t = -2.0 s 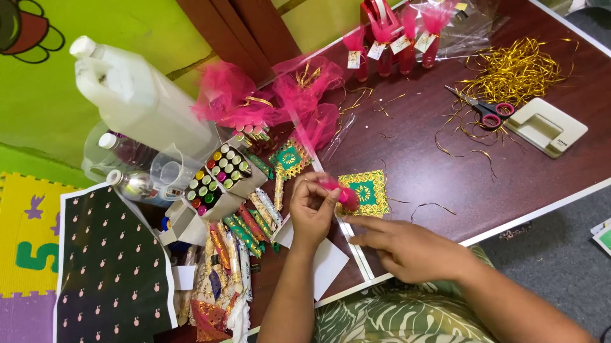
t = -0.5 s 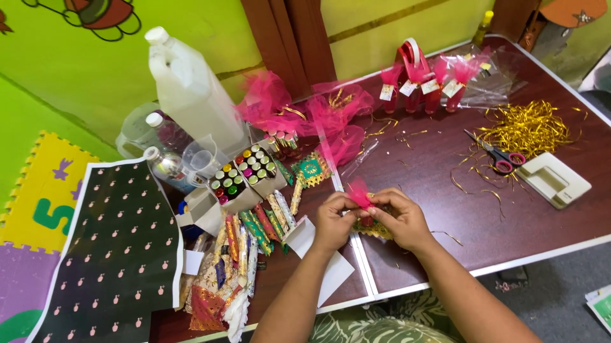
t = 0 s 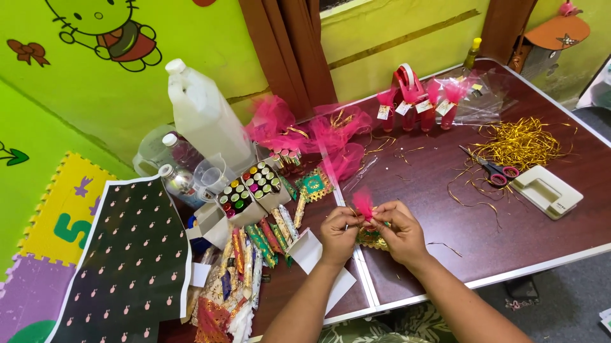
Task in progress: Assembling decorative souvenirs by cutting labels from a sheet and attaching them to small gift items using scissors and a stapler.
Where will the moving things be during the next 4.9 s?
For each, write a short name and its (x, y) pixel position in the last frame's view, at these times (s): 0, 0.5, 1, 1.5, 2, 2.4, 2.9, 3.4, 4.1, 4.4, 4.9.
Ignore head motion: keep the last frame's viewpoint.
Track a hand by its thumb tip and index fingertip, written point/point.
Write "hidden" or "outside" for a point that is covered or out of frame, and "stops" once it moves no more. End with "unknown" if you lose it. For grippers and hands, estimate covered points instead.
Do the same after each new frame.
left hand: (363, 217)/(362, 220) (373, 221)/(367, 216) (374, 225)/(370, 223) (370, 215)/(364, 198) (361, 209)/(346, 185) (366, 218)/(372, 208) (369, 210)/(371, 208) (373, 214)/(374, 203) (374, 213)/(375, 211) stops
right hand: (371, 222)/(372, 217) (378, 220)/(377, 213) (375, 222)/(376, 203) (382, 210)/(378, 206) (398, 205)/(399, 197) (377, 216)/(378, 211) (380, 215)/(381, 215) (381, 215)/(383, 216) stops

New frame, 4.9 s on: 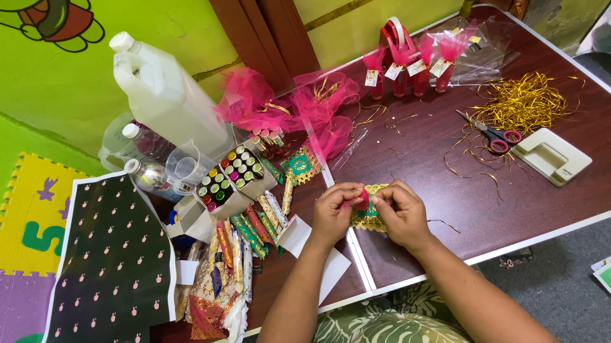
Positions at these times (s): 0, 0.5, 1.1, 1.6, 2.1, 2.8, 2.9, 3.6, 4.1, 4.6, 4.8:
right hand: (375, 197)/(375, 201) (375, 197)/(375, 201) (378, 188)/(379, 192) (380, 185)/(382, 188) (382, 184)/(383, 187) (379, 189)/(377, 166) (375, 192)/(370, 177) (374, 193)/(371, 193) (378, 186)/(376, 193) (385, 180)/(384, 185) (388, 184)/(380, 184)

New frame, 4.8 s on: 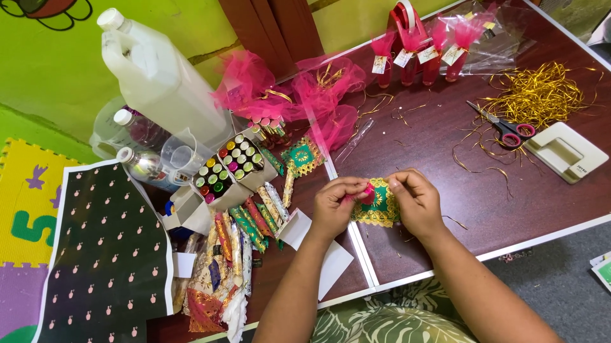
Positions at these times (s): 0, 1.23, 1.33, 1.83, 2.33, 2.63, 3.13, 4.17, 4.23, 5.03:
single gold twist tie: hidden hidden hidden hidden (393, 212) (401, 220) (407, 226) (406, 219) (407, 218) (403, 228)
left hand: (368, 190)/(368, 189) (370, 191)/(370, 189) (366, 188)/(366, 187) (369, 192)/(369, 190) (368, 192)/(370, 191) (365, 190)/(367, 190) (366, 193)/(368, 193) (369, 186)/(373, 182) (370, 185)/(374, 179) (367, 207)/(366, 215)
right hand: (396, 180)/(388, 179) (394, 197)/(398, 205) (396, 199)/(400, 206) (393, 187)/(395, 163) (393, 208)/(390, 214) (406, 226)/(398, 231) (417, 243)/(407, 244) (419, 231)/(413, 237) (419, 232)/(413, 238) (410, 242)/(405, 247)

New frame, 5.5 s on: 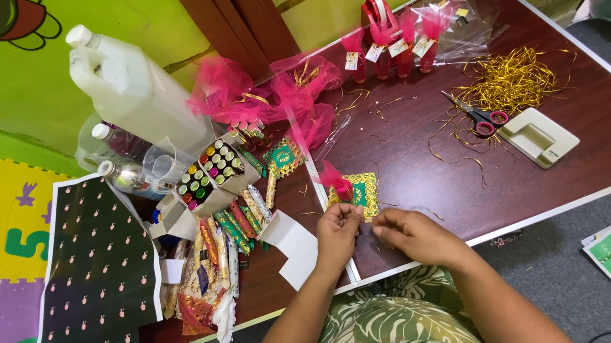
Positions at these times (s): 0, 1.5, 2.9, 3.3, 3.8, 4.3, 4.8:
single gold twist tie: (368, 223) (345, 193) (339, 196) (339, 198) (336, 198) (329, 199) (328, 198)
left hand: (362, 208)/(362, 212) (338, 208)/(339, 215) (332, 204)/(333, 212) (329, 208)/(327, 215) (321, 211)/(323, 217) (338, 204)/(331, 188) (337, 201)/(314, 181)
right hand: (379, 231)/(373, 231) (356, 181)/(354, 182) (357, 177)/(349, 175) (357, 184)/(353, 181) (365, 193)/(355, 176) (337, 195)/(324, 181) (332, 195)/(330, 187)

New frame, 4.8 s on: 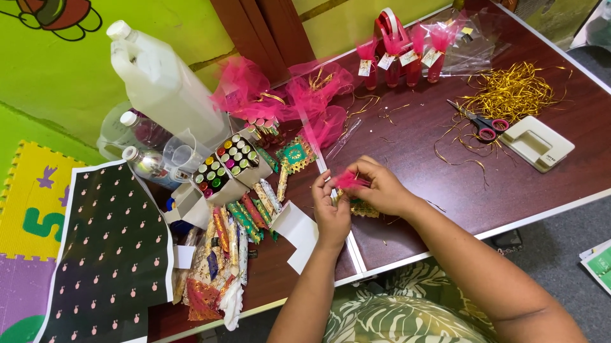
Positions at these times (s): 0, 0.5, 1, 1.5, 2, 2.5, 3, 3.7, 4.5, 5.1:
printed label sheet with white back: (300, 235) (300, 235) (300, 235) (300, 235) (300, 235) (300, 235) (300, 235) (300, 235) (300, 235) (270, 212)
left hand: (349, 194)/(328, 174) (350, 191)/(331, 178) (351, 192)/(332, 179) (359, 192)/(346, 180) (352, 193)/(331, 179) (329, 194)/(326, 187) (332, 198)/(329, 190) (338, 199)/(337, 195) (269, 224)/(255, 210) (244, 225)/(235, 219)
right hand: (345, 187)/(343, 180) (348, 192)/(350, 184) (345, 192)/(348, 177) (350, 170)/(350, 166) (383, 177)/(383, 167) (375, 195)/(374, 179) (374, 195)/(372, 185) (371, 200)/(368, 196) (372, 201)/(369, 194) (373, 197)/(372, 190)

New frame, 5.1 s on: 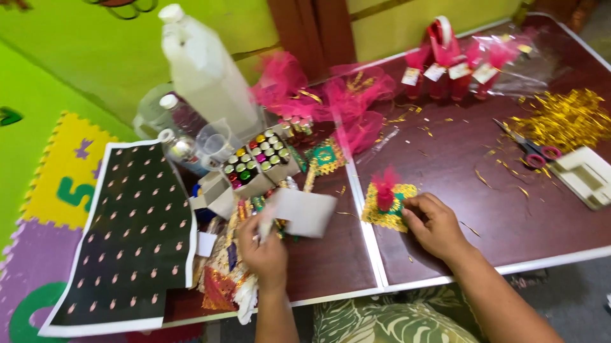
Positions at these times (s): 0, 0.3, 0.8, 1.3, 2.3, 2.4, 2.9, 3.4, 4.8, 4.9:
printed label sheet with white back: (299, 213) (314, 250) (345, 249) (300, 245) (351, 229) (356, 230) (348, 248) (346, 244) (331, 253) (326, 252)
scissors with black and pink handles: (531, 149) (531, 149) (531, 149) (531, 149) (524, 136) (506, 150) (491, 173) (509, 191) (554, 115) hidden
pile of gold twist ties: (565, 121) (565, 121) (565, 121) (565, 121) (509, 130) (485, 147) (463, 168) (470, 169) (492, 122) (487, 140)
left hand: (271, 223)/(264, 216) (324, 279)/(319, 281) (349, 314)/(356, 243) (307, 235)/(322, 262) (371, 236)/(364, 218) (379, 236)/(379, 225) (382, 253)/(392, 260) (377, 251)/(383, 271) (354, 256)/(344, 236) (352, 258)/(362, 262)
right hand: (405, 211)/(404, 204) (405, 241)/(376, 236) (387, 270)/(380, 267) (517, 189)/(501, 183) (531, 154)/(528, 140) (511, 179)/(497, 161) (485, 191)/(498, 179) (521, 193)/(505, 202) (542, 145)/(578, 77) (589, 182)/(590, 116)

